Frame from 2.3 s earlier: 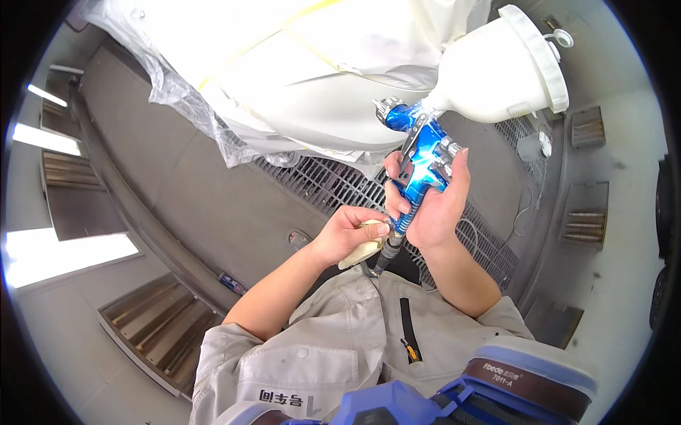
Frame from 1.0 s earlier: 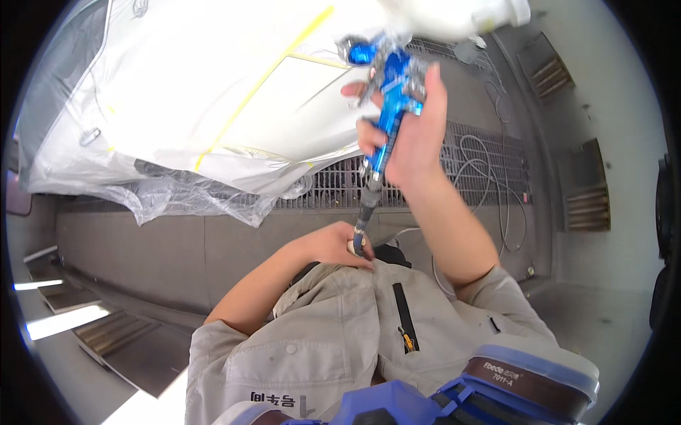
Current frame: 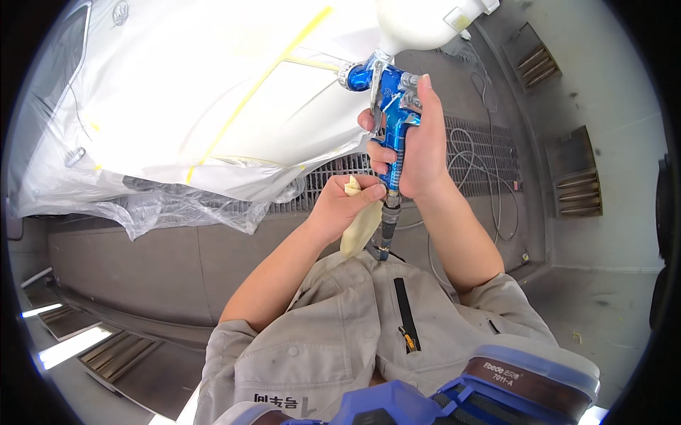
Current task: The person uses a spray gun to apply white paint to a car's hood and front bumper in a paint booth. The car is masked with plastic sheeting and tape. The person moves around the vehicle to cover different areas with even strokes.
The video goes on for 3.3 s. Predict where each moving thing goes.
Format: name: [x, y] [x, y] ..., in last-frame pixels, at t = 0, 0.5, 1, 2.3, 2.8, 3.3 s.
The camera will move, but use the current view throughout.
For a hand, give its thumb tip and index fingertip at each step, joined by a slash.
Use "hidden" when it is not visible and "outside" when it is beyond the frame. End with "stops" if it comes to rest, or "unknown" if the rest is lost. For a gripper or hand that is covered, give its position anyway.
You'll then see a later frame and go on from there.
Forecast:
blue spray gun with white cup: [392, 81] [393, 79] [422, 57] [322, 141] [361, 137] [289, 167]
pale yellow tack cloth: [361, 225] [358, 242] [308, 262] [252, 294] [262, 297] [256, 306]
blue-grey air hose: [383, 253] [377, 251] [365, 240] [296, 273] [300, 271] [287, 279]
left hand: [381, 187]/[385, 191] [388, 224]/[393, 221] [323, 265]/[313, 269] [257, 289]/[255, 302] [268, 290]/[266, 304] [263, 300]/[258, 311]
right hand: [427, 78]/[371, 93] [427, 76]/[375, 92] [447, 52]/[407, 73] [359, 139]/[312, 162] [390, 142]/[349, 164] [312, 160]/[291, 196]

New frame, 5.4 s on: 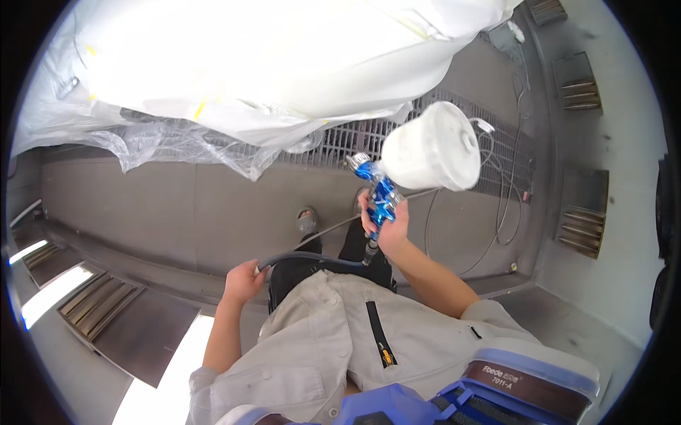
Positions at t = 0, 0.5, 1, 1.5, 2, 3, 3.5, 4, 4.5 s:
blue spray gun with white cup: [383, 183] [431, 151] [393, 151] [370, 143] [346, 164] [327, 171] [338, 174] [341, 170] [361, 174]
pale yellow tack cloth: [256, 270] [258, 248] [276, 217] [343, 183] [317, 205] [286, 204] [292, 208] [298, 214] [328, 225]
blue-grey air hose: [311, 256] [360, 208] [350, 196] [295, 165] [288, 185] [265, 192] [278, 202] [278, 205] [293, 212]
left hand: [266, 270]/[255, 273] [308, 230]/[298, 227] [311, 204]/[310, 200] [354, 182]/[354, 175] [327, 197]/[328, 191] [289, 202]/[289, 198] [297, 207]/[294, 205] [300, 217]/[302, 211] [337, 208]/[342, 206]
right hand: [407, 196]/[362, 202] [457, 160]/[418, 139] [416, 147]/[380, 143] [393, 158]/[364, 132] [368, 178]/[332, 177] [342, 188]/[312, 175] [351, 190]/[322, 181] [355, 180]/[328, 180] [376, 182]/[349, 186]

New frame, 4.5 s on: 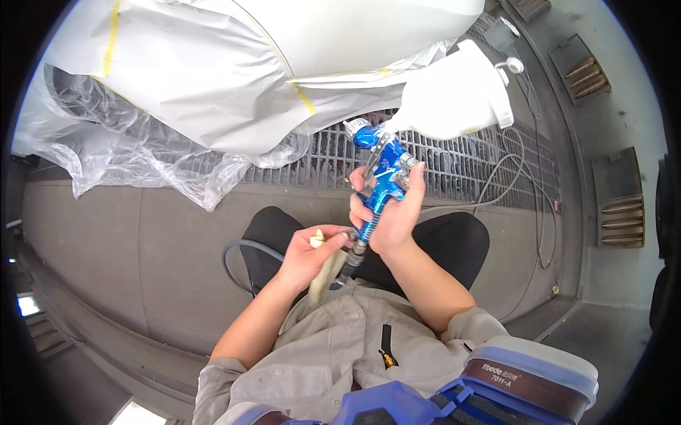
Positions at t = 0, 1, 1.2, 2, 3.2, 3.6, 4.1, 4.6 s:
blue spray gun with white cup: [390, 149] [410, 138] [442, 138] [419, 111] outside hidden hidden hidden
pale yellow tack cloth: [325, 274] [298, 263] [315, 254] [265, 223] [230, 278] [257, 280] [231, 205] [242, 231]
blue-grey air hose: [239, 244] [311, 227] [310, 213] [327, 240] [313, 234] [331, 215] [367, 147] [406, 126]
left hand: [341, 237]/[351, 233] [310, 269]/[307, 249] [331, 261]/[330, 232] [261, 217]/[260, 208] [229, 247]/[225, 241] [261, 251]/[251, 249] [241, 205]/[234, 196] [251, 195]/[243, 185]
right hand: [425, 163]/[364, 179] [432, 148]/[390, 161] [465, 159]/[414, 166] [477, 125]/[398, 145] [504, 6]/[394, 33] unknown

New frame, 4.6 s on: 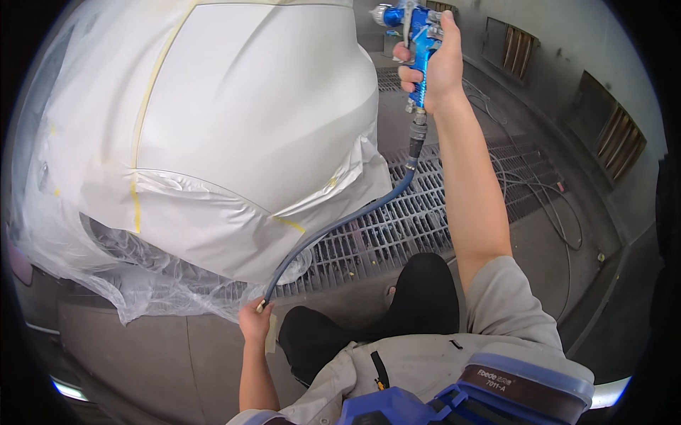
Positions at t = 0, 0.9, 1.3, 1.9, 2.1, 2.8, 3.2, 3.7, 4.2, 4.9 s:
blue spray gun with white cup: [421, 19] [360, 142] [380, 126] [396, 140] [363, 176] [370, 198] [358, 216] [338, 232] [398, 212] [430, 170]
pale yellow tack cloth: [270, 333] [275, 350] [283, 346] [279, 351] [275, 361] [267, 347] [265, 368] [258, 370] [278, 359] [284, 327]
blue-grey air hose: [330, 227] [340, 290] [292, 287] [325, 274] [338, 300] [332, 305] [310, 304] [298, 307] [341, 294] [371, 263]
left hand: [271, 305]/[262, 299] [277, 327]/[269, 327] [282, 325]/[276, 324] [279, 327]/[272, 328] [279, 337]/[272, 334] [275, 345]/[268, 342] [262, 345]/[256, 344] [252, 345]/[247, 343] [285, 332]/[277, 328] [291, 307]/[286, 301]
right hand: [445, 16]/[398, 31] [389, 130]/[357, 163] [409, 125]/[371, 154] [424, 143]/[385, 167] [395, 164]/[362, 199] [395, 194]/[370, 222] [380, 214]/[353, 234] [354, 231]/[336, 254] [416, 212]/[392, 230] [447, 168]/[421, 183]

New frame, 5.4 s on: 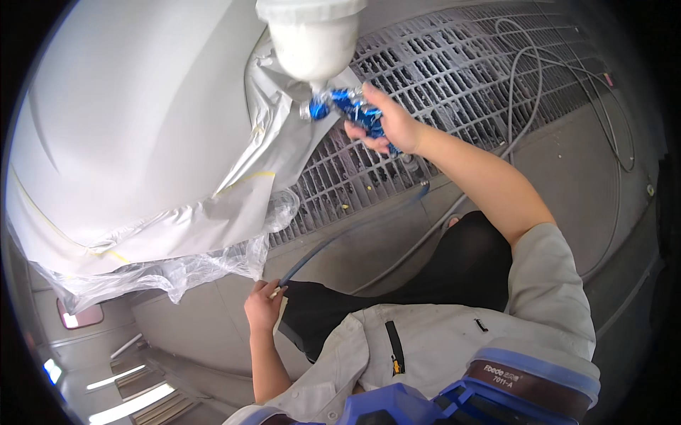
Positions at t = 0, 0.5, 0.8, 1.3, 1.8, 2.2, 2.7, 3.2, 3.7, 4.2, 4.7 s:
blue spray gun with white cup: [340, 100] [374, 28] outside outside outside [157, 102] hidden hidden hidden hidden hidden
pale yellow tack cloth: [279, 305] [272, 302] [274, 310] [281, 315] [263, 306] [275, 368] outside outside hidden hidden hidden
blue-grey air hose: [346, 232] [356, 182] [350, 158] [345, 182] [296, 206] [272, 310] [177, 405] hidden hidden hidden hidden
left hand: [284, 289]/[278, 282] [277, 274]/[270, 267] [275, 284]/[267, 279] [287, 289]/[279, 287] [271, 300]/[264, 298] [284, 364]/[279, 360] outside outside unknown
right hand: [358, 83]/[346, 125] [400, 16]/[370, 49] outside outside/[385, 23] outside/[342, 27] [158, 41]/[178, 154] unknown

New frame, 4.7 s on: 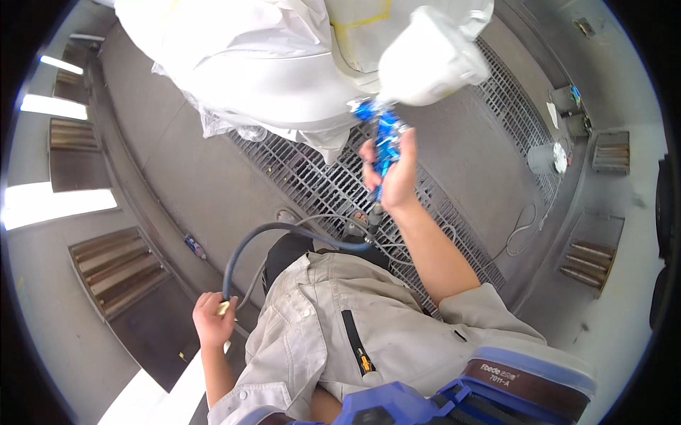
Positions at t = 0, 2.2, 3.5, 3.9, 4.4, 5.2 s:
blue spray gun with white cup: [387, 119] [380, 175] [458, 123] [446, 79] [431, 51] [443, 34]
pale yellow tack cloth: [223, 308] [237, 302] [319, 302] [327, 317] [333, 275] [434, 294]
blue-grey air hose: [275, 226] [280, 225] [399, 204] [395, 214] [410, 188] [458, 185]
left hand: [233, 300]/[226, 302] [247, 298]/[245, 295] [328, 296]/[324, 293] [334, 307]/[331, 310] [342, 268]/[336, 269] [433, 283]/[430, 286]
right hand: [414, 129]/[369, 151] [392, 183]/[363, 185] [474, 128]/[445, 141] [460, 74]/[436, 89] [443, 43]/[427, 67] [455, 29]/[439, 51]

